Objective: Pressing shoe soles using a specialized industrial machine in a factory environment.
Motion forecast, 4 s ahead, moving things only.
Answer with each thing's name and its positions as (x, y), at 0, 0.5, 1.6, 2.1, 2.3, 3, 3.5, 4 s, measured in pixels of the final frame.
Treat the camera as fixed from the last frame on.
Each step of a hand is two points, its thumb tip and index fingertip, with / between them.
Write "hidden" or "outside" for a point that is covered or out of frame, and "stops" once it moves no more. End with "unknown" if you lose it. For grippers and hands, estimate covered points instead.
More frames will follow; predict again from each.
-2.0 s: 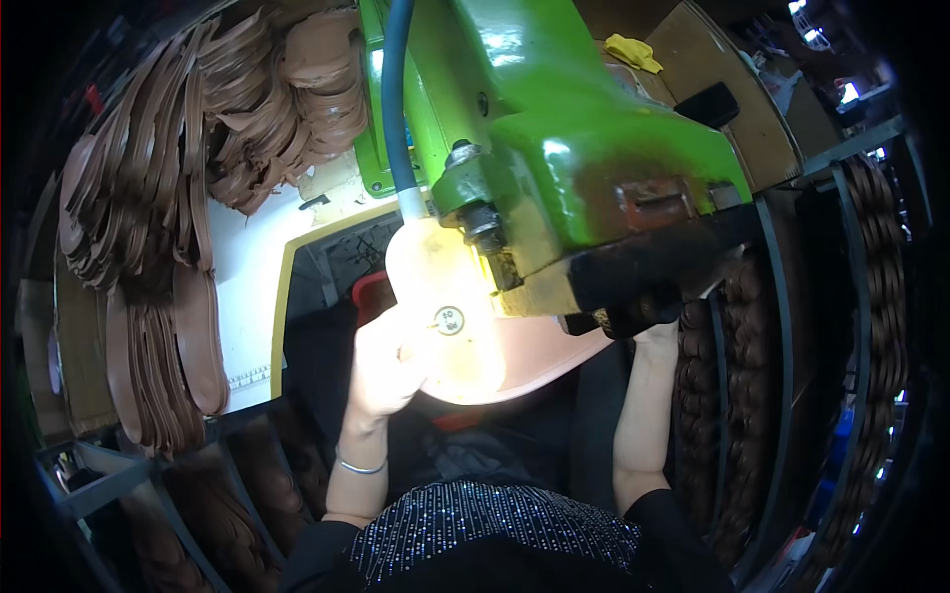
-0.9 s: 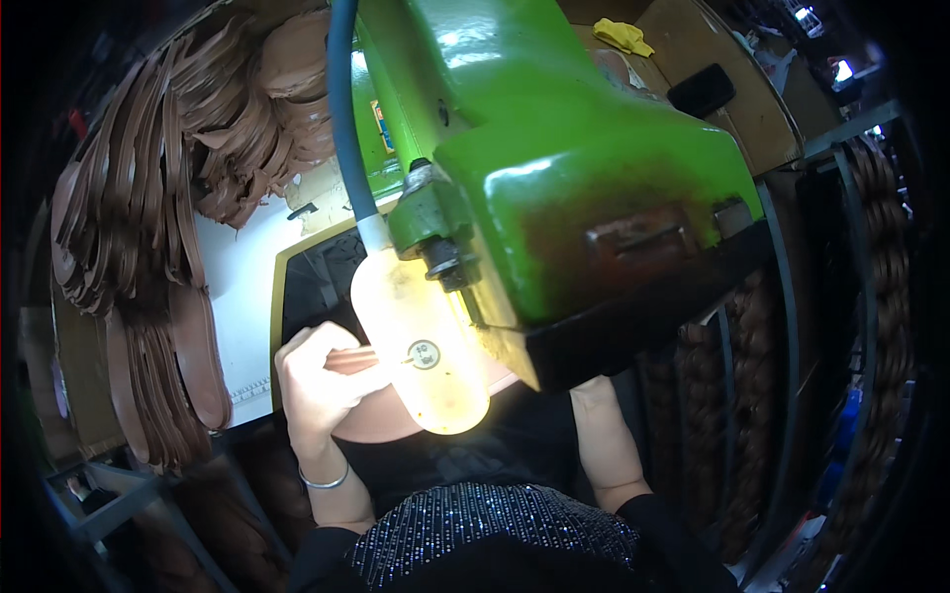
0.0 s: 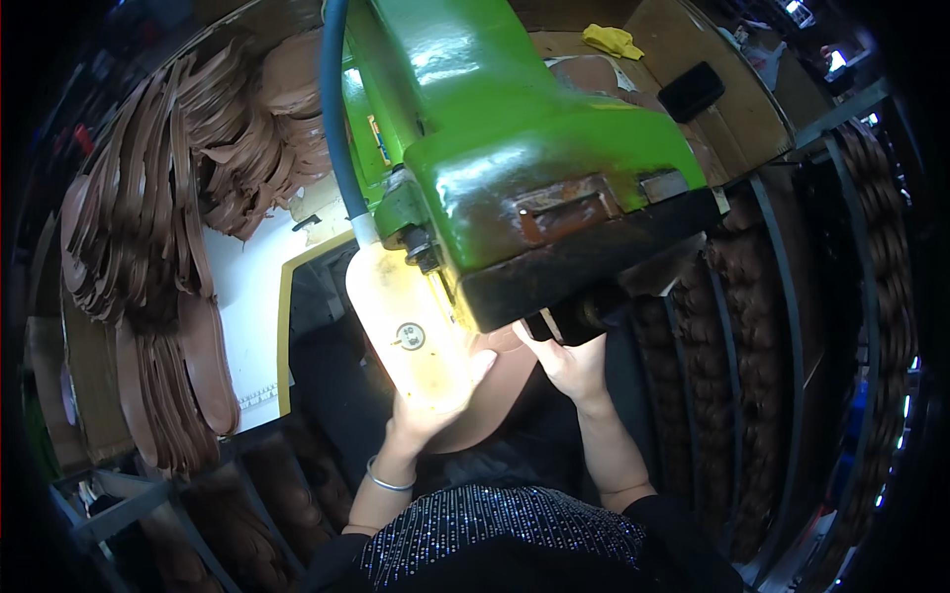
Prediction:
brown shoe sole: (490, 385) (464, 377) (702, 190) (699, 187) (699, 187) (699, 187) (699, 187) hidden
brown shoe sole: hidden hidden hidden (201, 73) (165, 156) (518, 373) (564, 355) (500, 353)
left hand: (490, 362)/(476, 338) (433, 376)/(424, 347) (307, 310)/(292, 301) (222, 81)/(187, 87) (160, 244)/(126, 231) (506, 339)/(499, 319) (491, 344)/(482, 322) (406, 372)/(402, 346)
right hand: (516, 323)/(529, 306) (468, 347)/(476, 327) (705, 224)/(720, 232) (679, 223)/(703, 226) (604, 259)/(612, 247) (523, 431)/(519, 393) (618, 382)/(625, 354) (592, 310)/(583, 261)

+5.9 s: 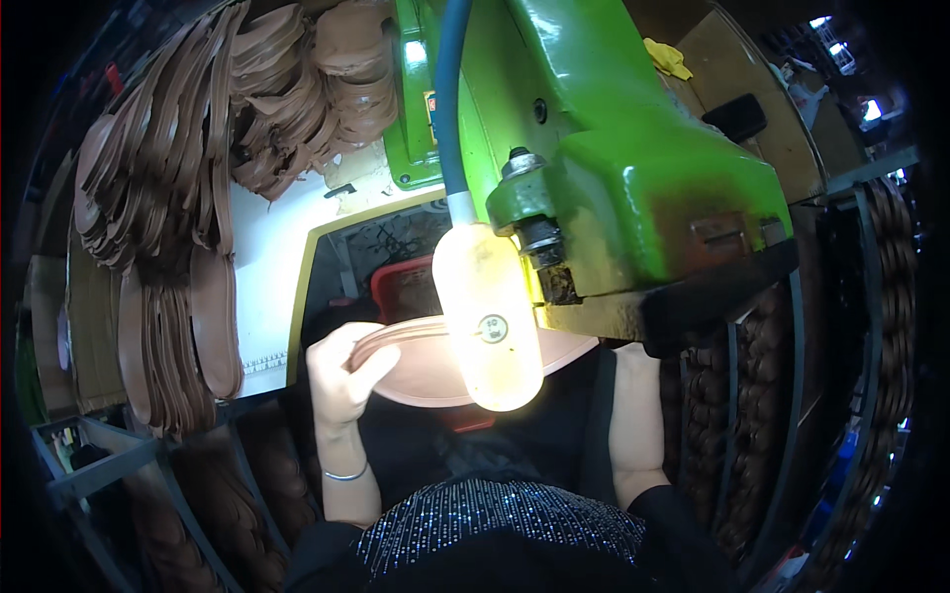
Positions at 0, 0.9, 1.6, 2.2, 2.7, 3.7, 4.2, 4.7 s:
brown shoe sole: (468, 360) (468, 354) (518, 343) (467, 344) (475, 383) (477, 361) (494, 366) (539, 390)
left hand: (391, 350)/(387, 335) (440, 337)/(403, 333) (453, 336)/(438, 326) (482, 340)/(455, 309) (456, 383)/(435, 366) (475, 358)/(460, 343) (488, 352)/(475, 325) (496, 348)/(489, 327)
right hand: (617, 293)/(611, 261) (573, 299)/(581, 266) (646, 263)/(646, 246) (585, 303)/(586, 296) (502, 323)/(505, 324) (554, 322)/(557, 317) (501, 352)/(512, 324) (579, 422)/(580, 411)

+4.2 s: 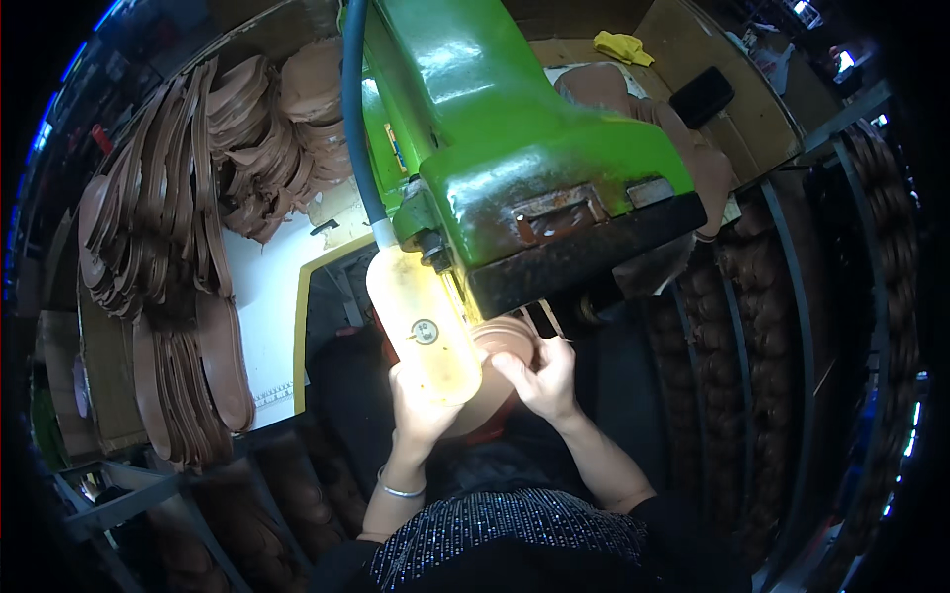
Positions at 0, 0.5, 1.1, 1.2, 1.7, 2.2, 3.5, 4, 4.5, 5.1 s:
brown shoe sole: (484, 374) (536, 390) (500, 345) (504, 345) (569, 333) (534, 344) (545, 334) (515, 348) (661, 281) hidden
left hand: (477, 361)/(461, 337) (486, 357)/(476, 337) (408, 365)/(388, 338) (417, 370)/(397, 341) (494, 343)/(482, 317) (457, 367)/(447, 344) (467, 351)/(455, 334) (421, 350)/(418, 346) (559, 394)/(547, 345) (256, 391)/(233, 385)
right hand: (489, 359)/(497, 331) (582, 422)/(581, 411) (583, 322)/(590, 303) (590, 321)/(599, 303) (670, 280)/(678, 268) (632, 301)/(639, 290) (652, 292)/(652, 278) (618, 290)/(626, 281) (648, 299)/(664, 278) (716, 239)/(724, 233)

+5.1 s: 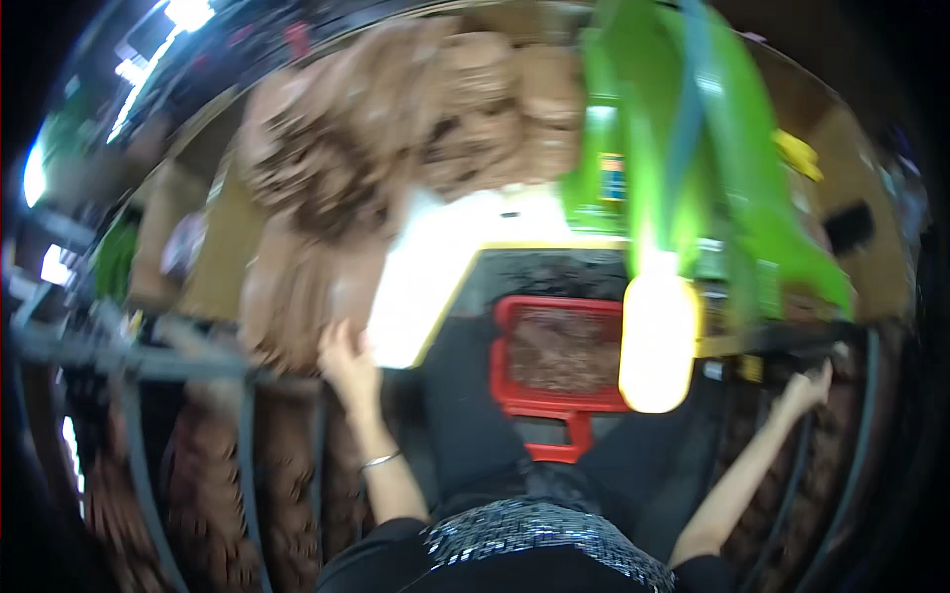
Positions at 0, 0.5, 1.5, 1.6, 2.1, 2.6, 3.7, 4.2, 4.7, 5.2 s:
brown shoe sole: (353, 289) (378, 357) (647, 447) (665, 439) (631, 393) (695, 386) (612, 427) (650, 437) (644, 404) (570, 399)
left hand: (364, 338)/(343, 324) (381, 410)/(336, 372) (630, 395)/(630, 375) (619, 397)/(619, 375) (554, 385)/(553, 357) (639, 389)/(644, 365) (580, 471)/(586, 432) (637, 393)/(633, 368) (578, 390)/(577, 365) (517, 404)/(509, 388)
right hand: (814, 355)/(821, 352) (618, 390)/(611, 383) (652, 496)/(666, 461) (700, 474)/(711, 443) (723, 364)/(730, 332) (779, 360)/(792, 344) (630, 379)/(644, 347) (640, 500)/(642, 483) (729, 381)/(730, 363) (640, 381)/(655, 352)

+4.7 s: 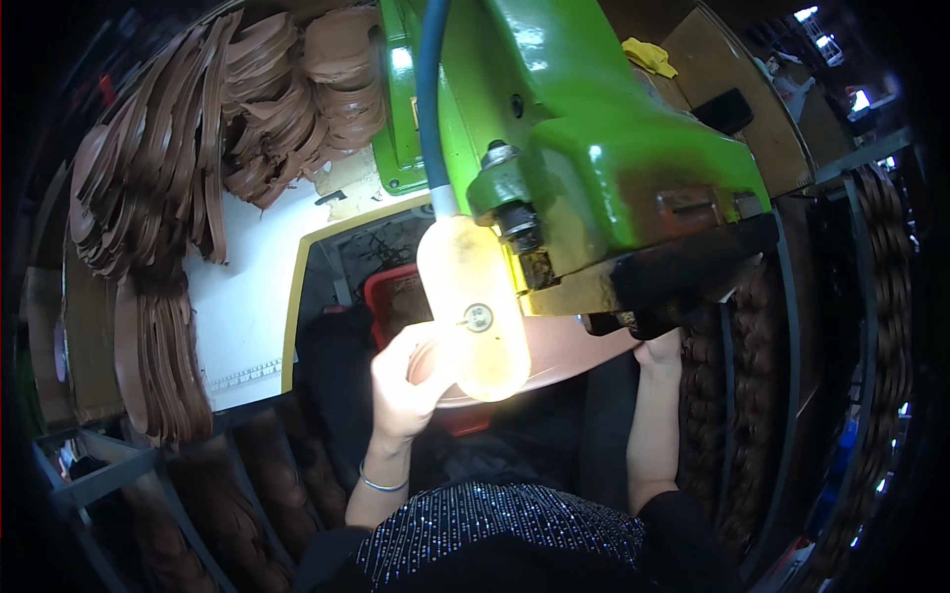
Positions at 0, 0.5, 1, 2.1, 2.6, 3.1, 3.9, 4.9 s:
brown shoe sole: (534, 353) (447, 372) (478, 384) (537, 355) (563, 352) (543, 341) (723, 231) hidden
left hand: (454, 359)/(445, 332) (401, 390)/(387, 376) (448, 353)/(431, 353) (477, 346)/(472, 316) (474, 343)/(465, 315) (423, 346)/(417, 317) (656, 264)/(647, 250) (266, 420)/(248, 409)
right hand: (628, 301)/(625, 281) (524, 328)/(532, 292) (534, 323)/(547, 324) (586, 369)/(592, 360) (638, 330)/(646, 318) (608, 331)/(623, 317) (755, 303)/(752, 278) (699, 201)/(704, 186)

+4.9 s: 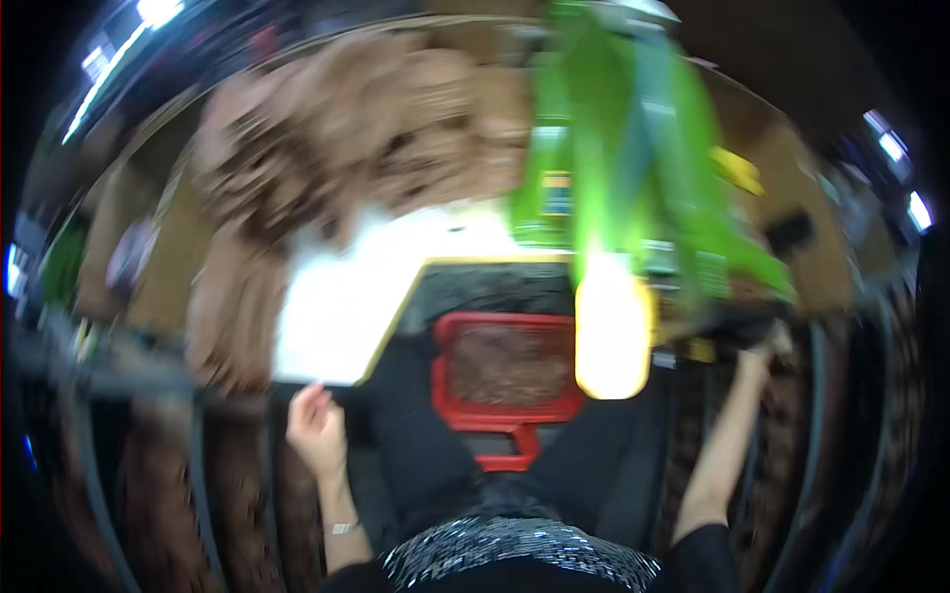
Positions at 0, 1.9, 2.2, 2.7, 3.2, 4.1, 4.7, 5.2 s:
brown shoe sole: hidden (601, 440) (624, 405) (638, 396) (559, 393) (566, 394) (573, 393) (574, 392)
left hand: (331, 404)/(318, 388) (581, 405)/(581, 386) (577, 389)/(571, 361) (589, 395)/(590, 365) (499, 381)/(498, 357) (502, 375)/(502, 363) (508, 372)/(513, 358) (523, 375)/(521, 355)
right hand: (749, 310)/(756, 297) (618, 492)/(621, 461) (697, 399)/(701, 383) (722, 364)/(728, 345) (658, 373)/(662, 345) (665, 373)/(676, 350) (666, 366)/(670, 338) (673, 363)/(685, 329)

